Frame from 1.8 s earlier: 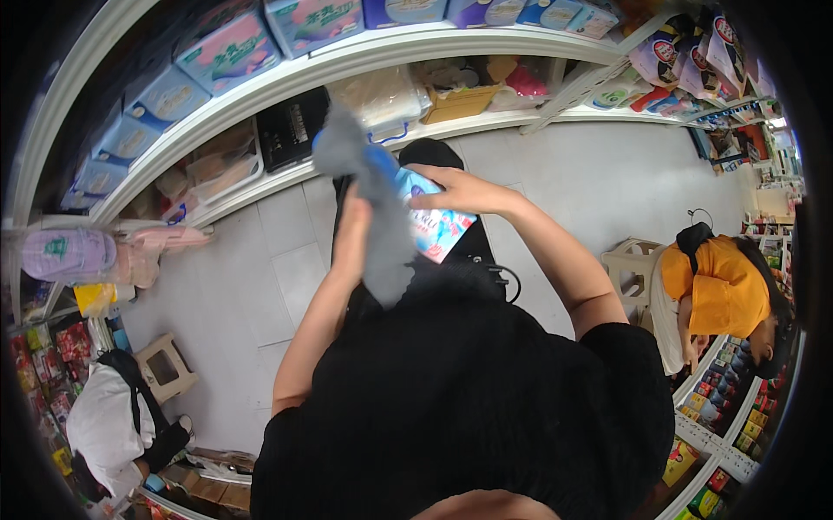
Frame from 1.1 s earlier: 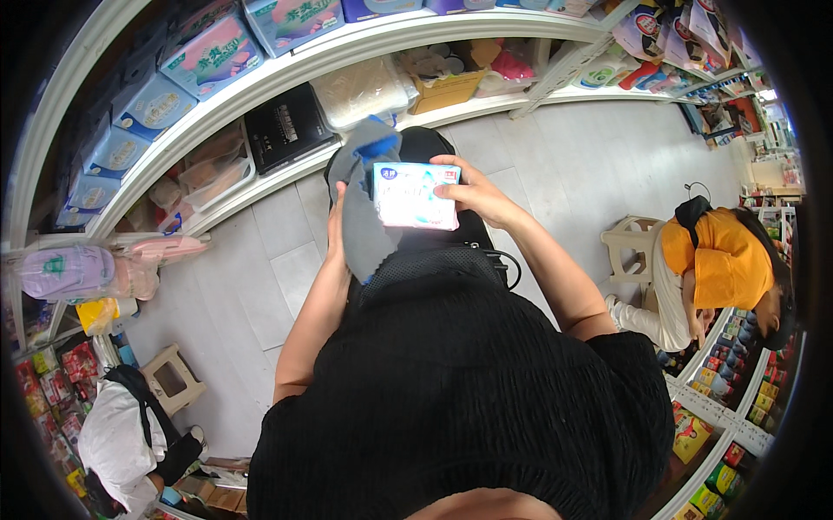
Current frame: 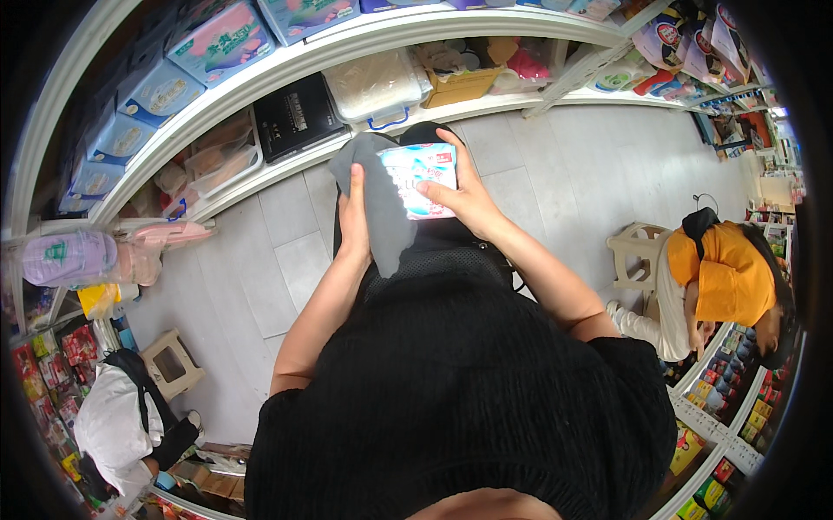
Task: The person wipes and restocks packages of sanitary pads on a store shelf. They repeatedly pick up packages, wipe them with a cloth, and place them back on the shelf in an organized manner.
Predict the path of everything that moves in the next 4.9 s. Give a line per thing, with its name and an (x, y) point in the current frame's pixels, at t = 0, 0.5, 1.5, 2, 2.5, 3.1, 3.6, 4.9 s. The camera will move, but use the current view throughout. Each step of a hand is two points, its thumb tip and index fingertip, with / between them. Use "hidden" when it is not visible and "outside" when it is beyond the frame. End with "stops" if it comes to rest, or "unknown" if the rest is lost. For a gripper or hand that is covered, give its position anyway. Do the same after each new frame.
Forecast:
gray and blue cloth: (377, 208) (387, 209) (390, 194) (400, 224) (338, 188) (360, 221) (417, 183) (371, 211)
light blue and pink pad pack: (420, 181) (416, 155) (429, 151) (418, 148) (418, 178) (423, 175) (430, 245) (655, 50)
left hand: (350, 167)/(384, 174) (382, 177)/(398, 162) (351, 154)/(391, 155) (372, 162)/(410, 148) (335, 129)/(361, 122) (392, 214)/(389, 173) (423, 198)/(420, 192) (364, 169)/(391, 164)
right hand: (422, 186)/(438, 133) (419, 194)/(454, 157) (437, 151)/(418, 139) (420, 163)/(447, 119) (436, 179)/(424, 161) (454, 170)/(462, 145) (437, 212)/(436, 178) (648, 59)/(674, 54)

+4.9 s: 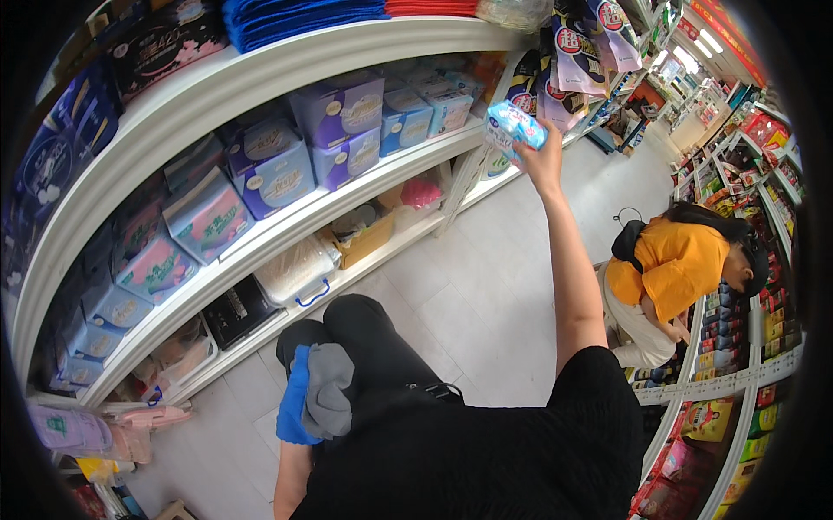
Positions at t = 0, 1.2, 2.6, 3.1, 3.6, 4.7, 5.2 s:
gray and blue cloth: (318, 393) (321, 391) (324, 387) (322, 388) (323, 397) (318, 403) (305, 408)
light blue and pink pad pack: (515, 130) (486, 119) (471, 101) hidden hidden (472, 105) (472, 105)
left hand: (300, 361)/(321, 348) (323, 376)/(317, 356) (311, 362)/(325, 352) (312, 364)/(322, 351) (304, 357)/(327, 352) (291, 417)/(291, 414) (262, 432)/(251, 410)
right hand: (511, 144)/(533, 121) (489, 123)/(492, 115) (470, 72)/(463, 60) (459, 102)/(447, 80) (436, 132)/(432, 96) (321, 381)/(313, 374) (312, 366)/(296, 359)

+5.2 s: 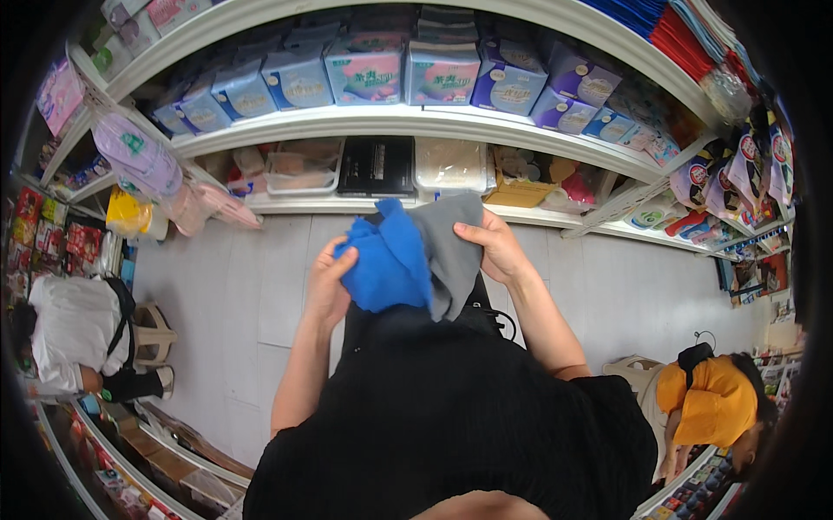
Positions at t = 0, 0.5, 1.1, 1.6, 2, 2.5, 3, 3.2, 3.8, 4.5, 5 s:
gray and blue cloth: (414, 257) (425, 256) (396, 239) (412, 278) (387, 265) (378, 276) (346, 277) (349, 276) (410, 269) (388, 273) (372, 267)
dark blue pad pack: outside outside outside outside outside outside (434, 151) (416, 258) (391, 268) (416, 273) (399, 281)
left hand: (359, 250)/(358, 231) (401, 259)/(393, 245) (348, 239)/(341, 231) (332, 214)/(372, 212) (359, 238)/(402, 247) (331, 263)/(368, 266) (311, 246)/(341, 241) (342, 249)/(355, 252) (440, 267)/(447, 243) (405, 241)/(397, 238) (406, 234)/(411, 247)
right hand: (455, 226)/(443, 214) (417, 251)/(408, 242) (447, 229)/(449, 224) (433, 215)/(436, 215) (453, 54)/(457, 34) outside (496, 135)/(506, 119) (441, 242)/(447, 235) (427, 256)/(420, 252) (429, 271)/(431, 255) (422, 278)/(418, 253)

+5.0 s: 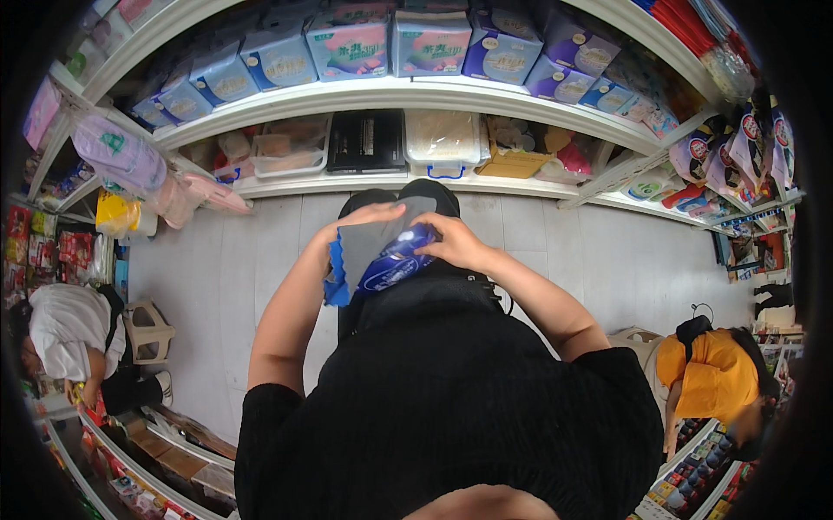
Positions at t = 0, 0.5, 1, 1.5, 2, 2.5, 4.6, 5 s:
gray and blue cloth: (367, 247) (320, 285) (337, 294) (340, 292) (324, 274) (371, 258) (320, 280) (330, 271)
dark blue pad pack: (396, 260) (409, 247) (410, 256) stops
dark blue pad pack: hidden outside outside outside (442, 201) (409, 248) (407, 199) (407, 204)
left hand: (400, 211)/(406, 224) (319, 247)/(344, 243) (350, 253)/(373, 256) (344, 256)/(365, 260) (299, 243)/(318, 229) (391, 228)/(386, 209) (348, 261)/(345, 234) (348, 234)/(364, 225)
right hand: (419, 255)/(413, 230) (438, 235)/(439, 213) unknown

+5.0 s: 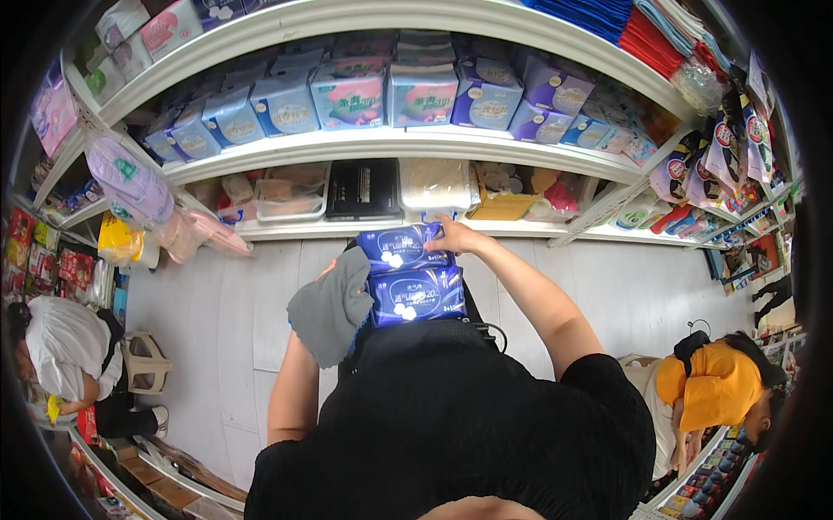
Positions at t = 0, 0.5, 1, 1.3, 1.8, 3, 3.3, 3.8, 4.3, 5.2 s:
gray and blue cloth: (331, 308) (320, 308) (335, 316) (328, 317) (323, 303) (388, 287) (370, 277) (375, 304) (396, 318) (328, 305)
dark blue pad pack: hidden outside outside outside (411, 232) (428, 280) (426, 272) (390, 246) (372, 230) (407, 260)
left hand: (348, 274)/(363, 266) (338, 278)/(355, 270) (333, 281)/(354, 285) (338, 289)/(349, 289) (333, 261)/(336, 259) (410, 240)/(407, 237) (374, 233)/(377, 232) (330, 259)/(361, 243) (385, 335)/(386, 322) (325, 255)/(354, 262)
right hand: (423, 250)/(435, 219) (398, 47)/(391, 38) outside outside (452, 227)/(450, 206) (435, 266)/(440, 235) (448, 250)/(455, 223) (430, 266)/(440, 227) (411, 268)/(413, 217) (437, 220)/(440, 203)

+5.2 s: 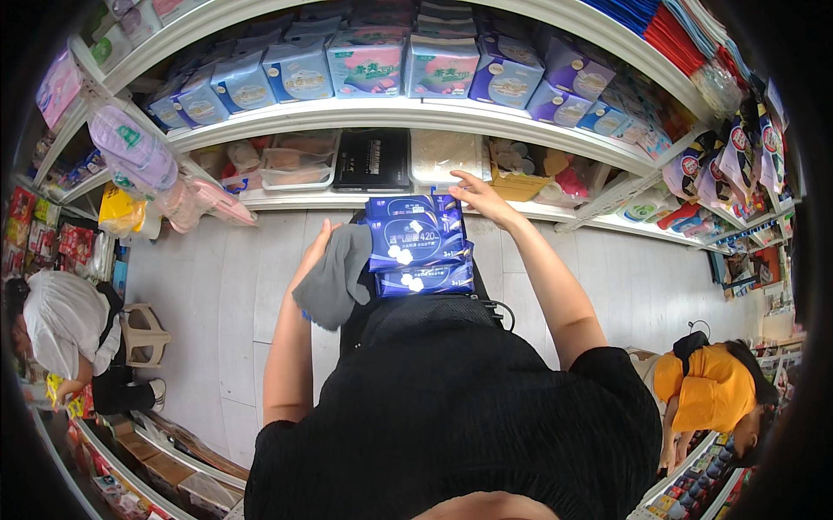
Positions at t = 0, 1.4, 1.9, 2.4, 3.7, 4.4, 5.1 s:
gray and blue cloth: (333, 277) (308, 304) (309, 296) (312, 288) (408, 258) (411, 259) (420, 253)
dark blue pad pack: (416, 233) (423, 253) (423, 253) (423, 253) hidden hidden hidden
dark blue pad pack: hidden outside outside outside (445, 267) hidden hidden
left hand: (332, 225)/(362, 233) (360, 305)/(332, 268) (359, 301)/(334, 273) (356, 291)/(328, 257) (445, 260)/(450, 225) (471, 234)/(467, 223) (475, 278)/(488, 251)
right hand: (448, 194)/(451, 178) outside outside outside (457, 283)/(459, 225) (453, 294)/(465, 234) (453, 282)/(453, 243)

